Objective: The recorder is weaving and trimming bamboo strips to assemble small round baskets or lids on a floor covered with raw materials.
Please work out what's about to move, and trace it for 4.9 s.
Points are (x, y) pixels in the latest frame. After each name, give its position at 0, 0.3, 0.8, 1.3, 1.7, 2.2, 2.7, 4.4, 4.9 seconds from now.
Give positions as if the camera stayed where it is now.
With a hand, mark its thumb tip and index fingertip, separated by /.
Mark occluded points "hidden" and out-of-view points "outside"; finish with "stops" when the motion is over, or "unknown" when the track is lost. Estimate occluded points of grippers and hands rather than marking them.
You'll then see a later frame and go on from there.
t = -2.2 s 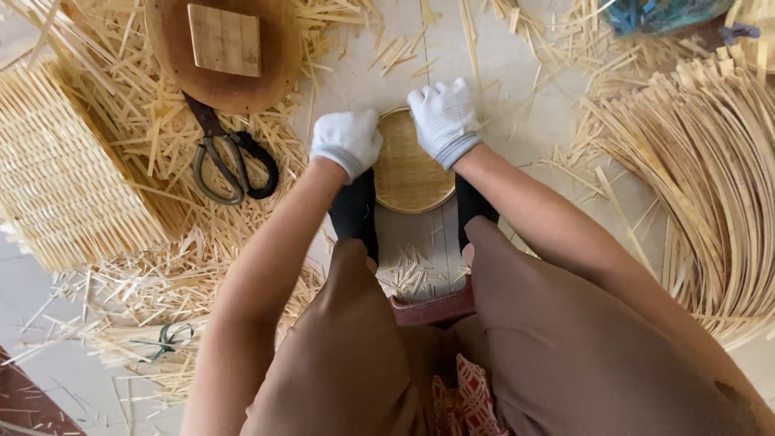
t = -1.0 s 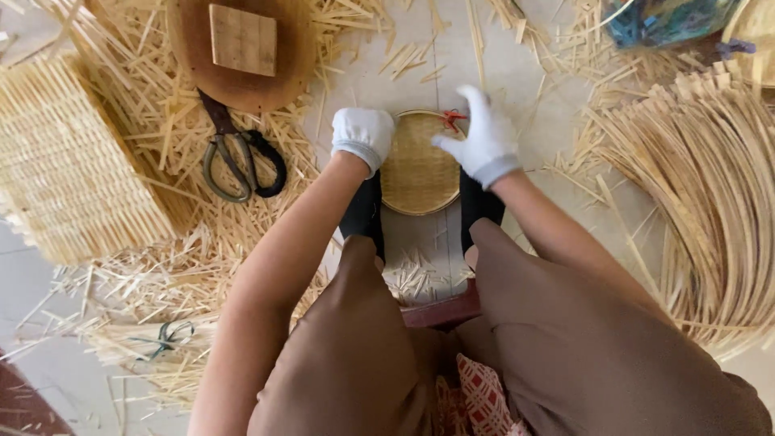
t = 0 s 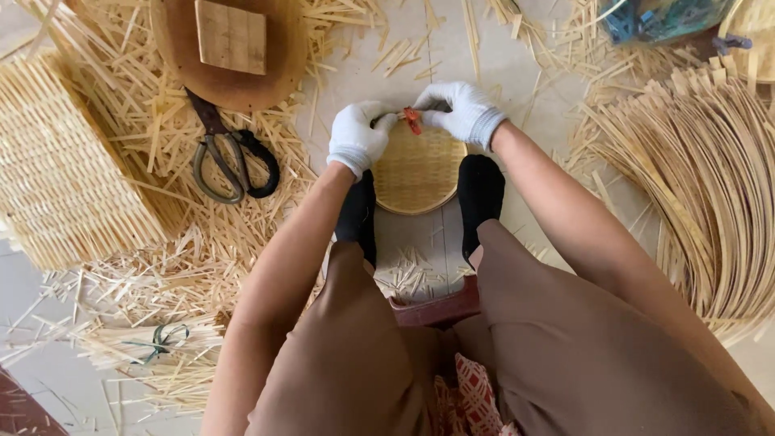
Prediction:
round woven bamboo tray with red clip: (415, 162) (417, 103) (447, 148) (439, 160) (439, 177) (424, 162) (433, 134) hidden hidden
square woven bamboo mat: (65, 165) (65, 165) (65, 165) (65, 165) (65, 165) (65, 165) (65, 165) (1, 186) (16, 176)
left hand: (395, 120)/(397, 113) (364, 94)/(365, 78) (394, 144)/(395, 120) (396, 142)/(404, 110) (380, 141)/(378, 132) (334, 90)/(333, 70) (290, 86)/(280, 77) (168, 225)/(43, 203) (116, 246)/(80, 227)
right hand: (423, 121)/(416, 111) (466, 86)/(462, 65) (480, 99)/(464, 65) (447, 105)/(441, 92) (436, 115)/(434, 108) (453, 94)/(449, 86) (485, 77)/(478, 73) unknown

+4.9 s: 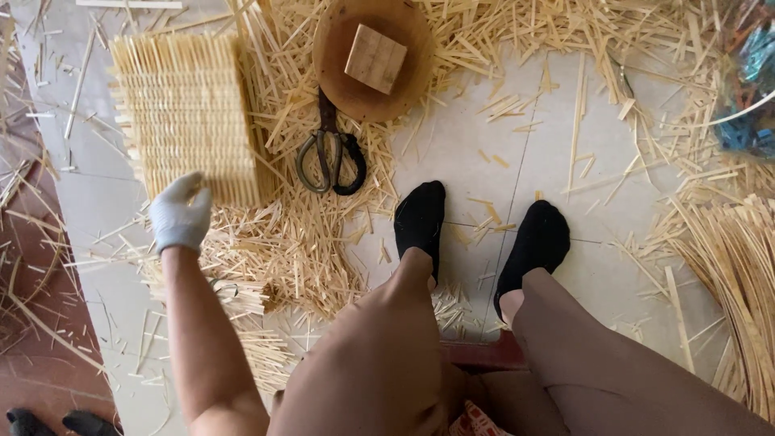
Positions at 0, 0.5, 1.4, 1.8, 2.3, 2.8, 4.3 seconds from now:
square woven bamboo mat: (184, 119) (175, 120) (536, 141) (569, 140) (495, 176) (489, 164) (480, 164)
round wooden template with block handle: (373, 57) (373, 57) (373, 57) (373, 57) (377, 51) (481, 173) (483, 167)
left hand: (222, 195)/(200, 171) (187, 194)/(188, 203) (397, 87)/(387, 57) (453, 140)/(455, 111) (396, 81)/(369, 9) (483, 203)/(491, 155) (484, 199)/(497, 152)

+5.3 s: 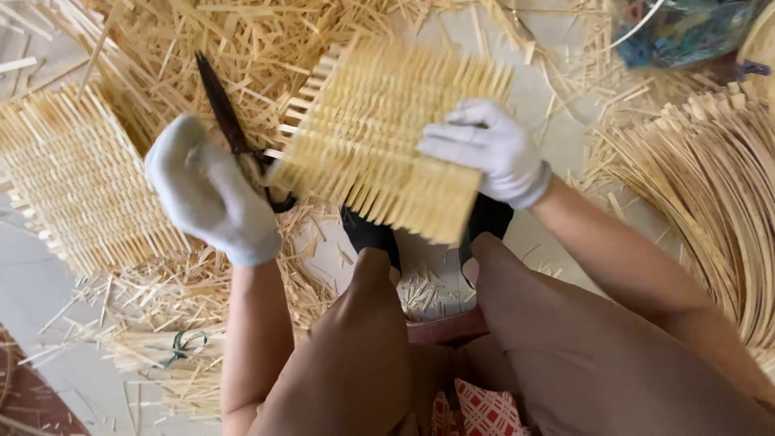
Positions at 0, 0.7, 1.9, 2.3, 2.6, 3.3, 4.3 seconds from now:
square woven bamboo mat: (387, 136) (407, 112) (404, 120) (403, 122) (404, 122) (406, 115) (401, 120)
left hand: (228, 140)/(215, 117) (406, 171)/(412, 138) (360, 142)/(307, 99) (358, 144)/(307, 101) (358, 143)/(308, 100) (336, 194)/(335, 199) (400, 162)/(405, 120)
right hand: (438, 165)/(429, 153) (464, 139)/(437, 131) (436, 162)/(425, 96) (437, 162)/(426, 98) (425, 155)/(405, 101) (415, 182)/(397, 115) (418, 187)/(405, 122)

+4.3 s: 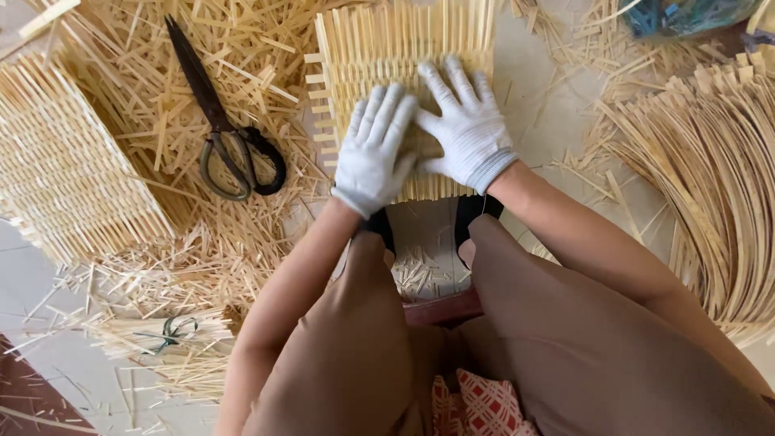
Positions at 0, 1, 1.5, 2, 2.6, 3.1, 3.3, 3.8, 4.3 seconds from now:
left hand: (404, 147)/(410, 103) (420, 166)/(432, 116) (416, 166)/(434, 121) (427, 151)/(427, 116) (386, 125)/(361, 103) (389, 122)/(361, 96) (371, 121)/(335, 104) (343, 165)/(349, 171) (296, 157)/(300, 154)
right hand: (421, 174)/(409, 104) (423, 181)/(429, 74) (383, 84)/(404, 40) (454, 121)/(488, 98) (467, 114)/(497, 95) (444, 115)/(419, 88) (411, 169)/(386, 87) (400, 180)/(390, 82) (397, 178)/(388, 81)

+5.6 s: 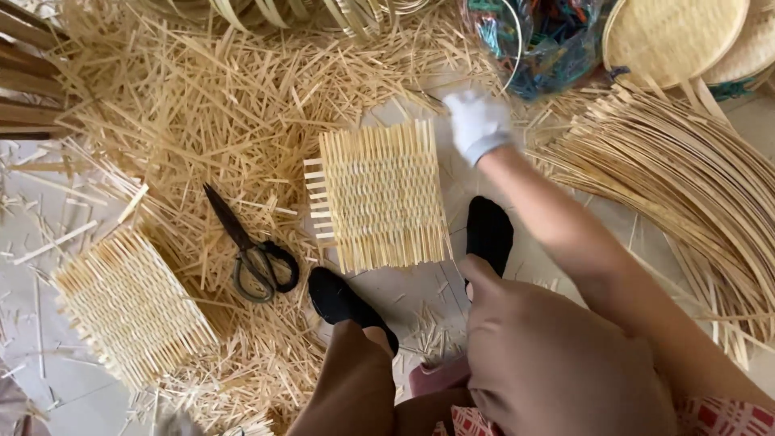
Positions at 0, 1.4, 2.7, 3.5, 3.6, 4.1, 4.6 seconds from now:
square woven bamboo mat: (383, 196) (383, 196) (383, 196) (383, 196) (383, 196) (383, 196) (372, 213)
thin bamboo hoop: hidden (377, 186) (383, 175) (394, 214) stops
right hand: (454, 114)/(450, 113) (421, 169)/(423, 153) (425, 161)/(426, 142) (435, 192)/(435, 178) (435, 191)/(434, 176) (429, 190)/(428, 173) (403, 172)/(396, 164)

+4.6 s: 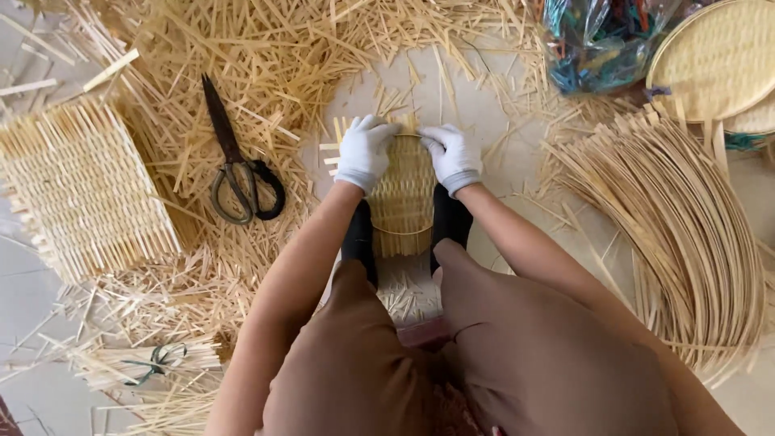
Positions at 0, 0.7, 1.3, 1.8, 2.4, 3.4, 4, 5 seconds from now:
square woven bamboo mat: (400, 184) (382, 189) (378, 193) (385, 203) (404, 206) (426, 159) (404, 174) (388, 168)
thin bamboo hoop: (402, 184) (398, 184) (402, 184) (405, 189) (409, 191) (439, 148) (416, 183) (410, 171)
left hand: (387, 142)/(398, 129) (390, 128)/(392, 127) (360, 162)/(362, 147) (380, 213)/(377, 209) (405, 230)/(404, 244) (395, 126)/(389, 126) (399, 144)/(391, 132) (385, 137)/(398, 116)
right hand: (424, 142)/(419, 133) (402, 123)/(408, 134) (374, 136)/(370, 135) (349, 163)/(361, 157) (350, 157)/(376, 166) (478, 95)/(488, 110) (433, 139)/(425, 126) (421, 125)/(413, 115)

